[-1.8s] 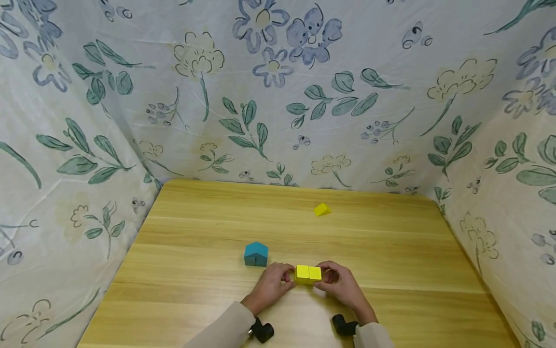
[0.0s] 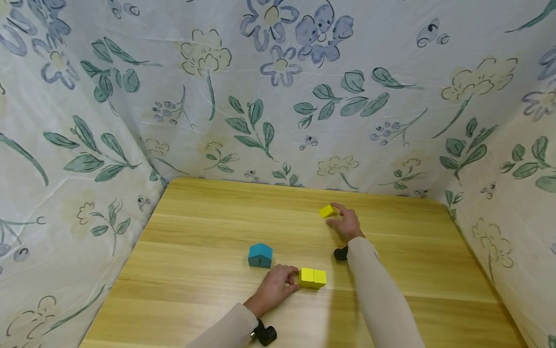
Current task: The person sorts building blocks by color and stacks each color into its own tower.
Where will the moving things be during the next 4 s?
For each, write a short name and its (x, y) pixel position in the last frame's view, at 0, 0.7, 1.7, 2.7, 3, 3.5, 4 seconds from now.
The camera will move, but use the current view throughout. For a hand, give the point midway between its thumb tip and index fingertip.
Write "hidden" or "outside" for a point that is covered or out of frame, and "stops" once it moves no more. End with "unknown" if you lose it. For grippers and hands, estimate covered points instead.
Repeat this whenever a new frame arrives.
yellow triangular block: (328, 211) (327, 214) (326, 231) (319, 267) (315, 271) (314, 273) hidden
right hand: (335, 212) (335, 218) (334, 233) (328, 270) (325, 273) (322, 275) unknown

